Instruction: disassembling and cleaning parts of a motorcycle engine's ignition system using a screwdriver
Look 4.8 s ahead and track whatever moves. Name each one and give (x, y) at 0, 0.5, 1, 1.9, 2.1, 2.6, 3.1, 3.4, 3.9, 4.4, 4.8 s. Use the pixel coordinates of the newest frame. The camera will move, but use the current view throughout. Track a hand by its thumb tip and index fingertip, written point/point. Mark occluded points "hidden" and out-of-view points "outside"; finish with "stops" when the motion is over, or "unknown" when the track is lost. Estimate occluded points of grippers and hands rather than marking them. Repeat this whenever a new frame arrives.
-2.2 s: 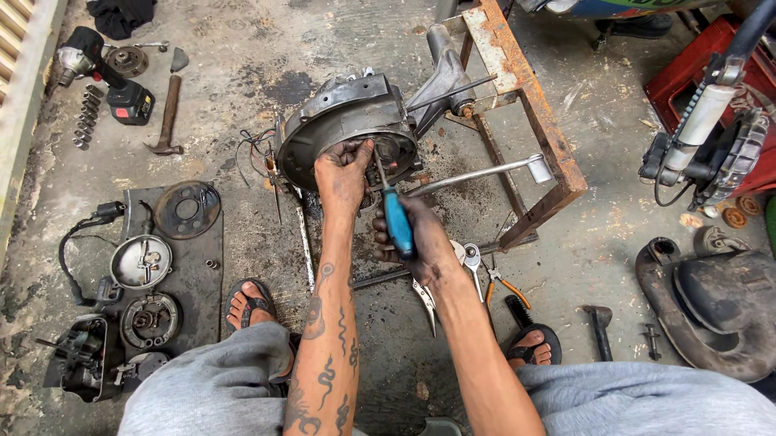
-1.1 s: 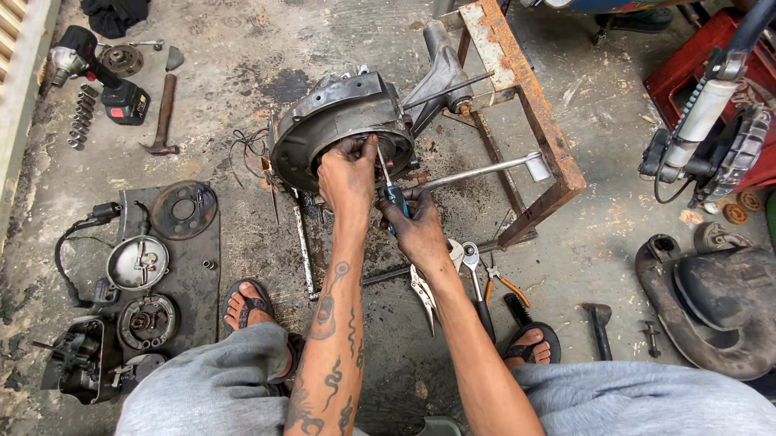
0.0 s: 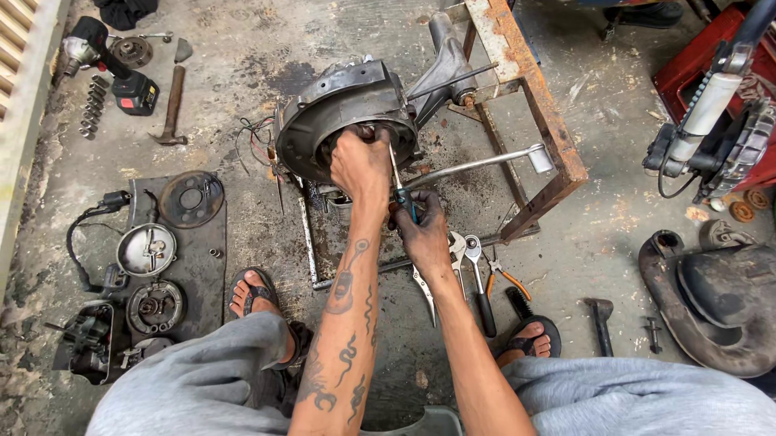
blue-handled screwdriver: (403, 197) (404, 205) (401, 204) (269, 289) (246, 302) (261, 322) (285, 240) (349, 247) (347, 227) (344, 211) (342, 222)
left hand: (379, 135)/(370, 143) (381, 132)/(373, 143) (381, 143)/(376, 151) (227, 285)/(229, 287) (231, 311)/(241, 318) (201, 348)/(201, 355) (277, 233)/(284, 237) (324, 204)/(328, 195) (337, 180)/(334, 173) (342, 178)/(344, 180) (337, 179)/(345, 180)
right hand: (399, 210)/(406, 199) (400, 215)/(404, 204) (396, 211)/(402, 203) (253, 290)/(269, 285) (231, 300)/(255, 292) (244, 320)/(265, 314) (272, 254)/(296, 251) (345, 240)/(340, 247) (343, 219)/(334, 226) (346, 218)/(340, 223) (354, 252)/(345, 249)

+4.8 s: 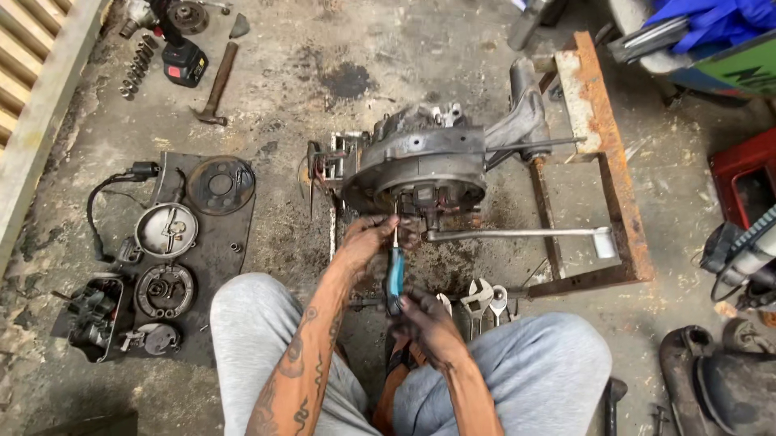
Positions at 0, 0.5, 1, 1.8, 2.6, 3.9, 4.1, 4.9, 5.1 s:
left hand: (400, 222)/(407, 223) (401, 223)/(408, 225) (403, 234)/(408, 238) (404, 230)/(408, 228) (409, 259)/(408, 255) (400, 260)/(404, 252) stops
right hand: (402, 302)/(391, 293) (403, 293)/(390, 288) (401, 292)/(391, 283) (400, 308)/(395, 293) (395, 309)/(390, 306) (404, 310)/(394, 302) (402, 305)/(398, 305) (404, 307)/(387, 303) (399, 313)/(392, 309)

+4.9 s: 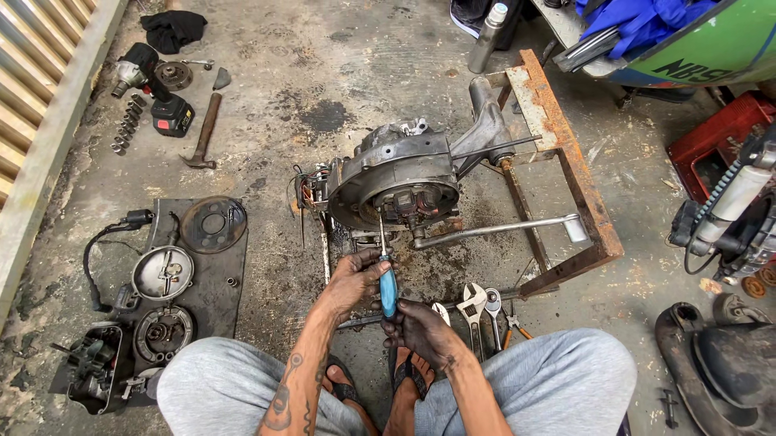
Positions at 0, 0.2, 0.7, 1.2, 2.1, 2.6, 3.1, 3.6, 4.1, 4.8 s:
left hand: (390, 265)/(390, 260) (389, 263)/(390, 259) (389, 265)/(393, 264) (393, 265)/(397, 264) (384, 254)/(385, 247) (376, 230)/(380, 226) (380, 210)/(380, 215) (377, 216)/(376, 222) stops
right hand: (397, 306)/(381, 305) (393, 312)/(386, 310) (393, 315)/(381, 304) (394, 317)/(382, 303) (393, 308)/(386, 300) (396, 304)/(393, 291) (392, 300)/(388, 291) (393, 301)/(391, 297) stops

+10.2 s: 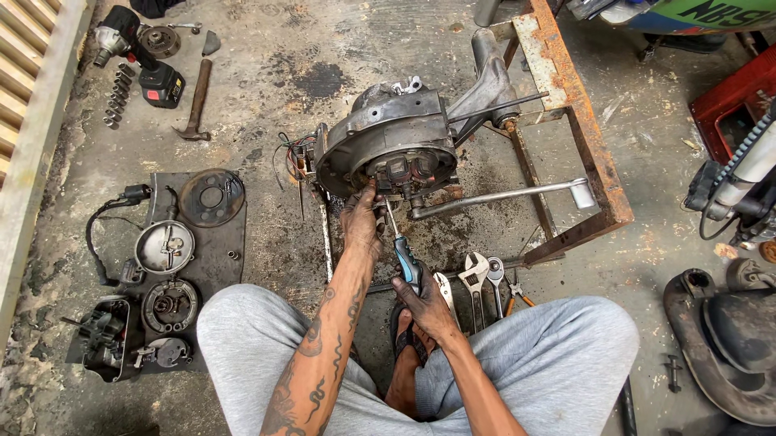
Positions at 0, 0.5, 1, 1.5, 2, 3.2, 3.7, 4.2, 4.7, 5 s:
blue-handled screwdriver: (403, 251) (403, 251) (397, 253) (282, 306) (281, 305) (437, 238) (443, 232) stops
small dark screw: hidden hidden hidden (232, 342) (209, 338) hidden hidden hidden hidden hidden
left hand: (374, 182)/(374, 194) (373, 182)/(374, 193) (360, 204)/(362, 212) (222, 339)/(226, 344) (211, 330)/(225, 332) (394, 194)/(410, 190) (418, 197)/(425, 184) (422, 193)/(420, 190) stops
right hand: (395, 279)/(399, 268) (396, 278)/(400, 268) (387, 275)/(393, 272) (275, 324)/(294, 322) (270, 323)/(293, 320) (441, 256)/(433, 262) (447, 249)/(439, 259) (445, 246)/(433, 253) (443, 245)/(428, 249) (446, 244)/(428, 246)

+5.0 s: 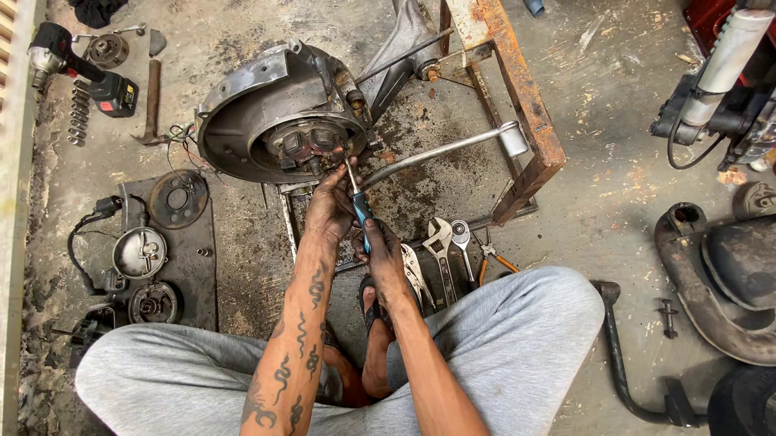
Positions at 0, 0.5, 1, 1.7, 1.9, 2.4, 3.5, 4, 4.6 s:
left hand: (347, 166)/(341, 166) (354, 170)/(361, 176) (352, 169)/(365, 174) (358, 179)/(364, 178) (355, 177)/(358, 177) (344, 169)/(347, 164) (344, 160)/(343, 161) stops
right hand: (367, 219)/(353, 223) (371, 220)/(343, 228) (359, 227)/(349, 224) (374, 221)/(349, 233) (359, 230)/(366, 225) (355, 231)/(362, 224) (376, 225)/(373, 209) (386, 220)/(376, 205) (379, 220)/(374, 206)

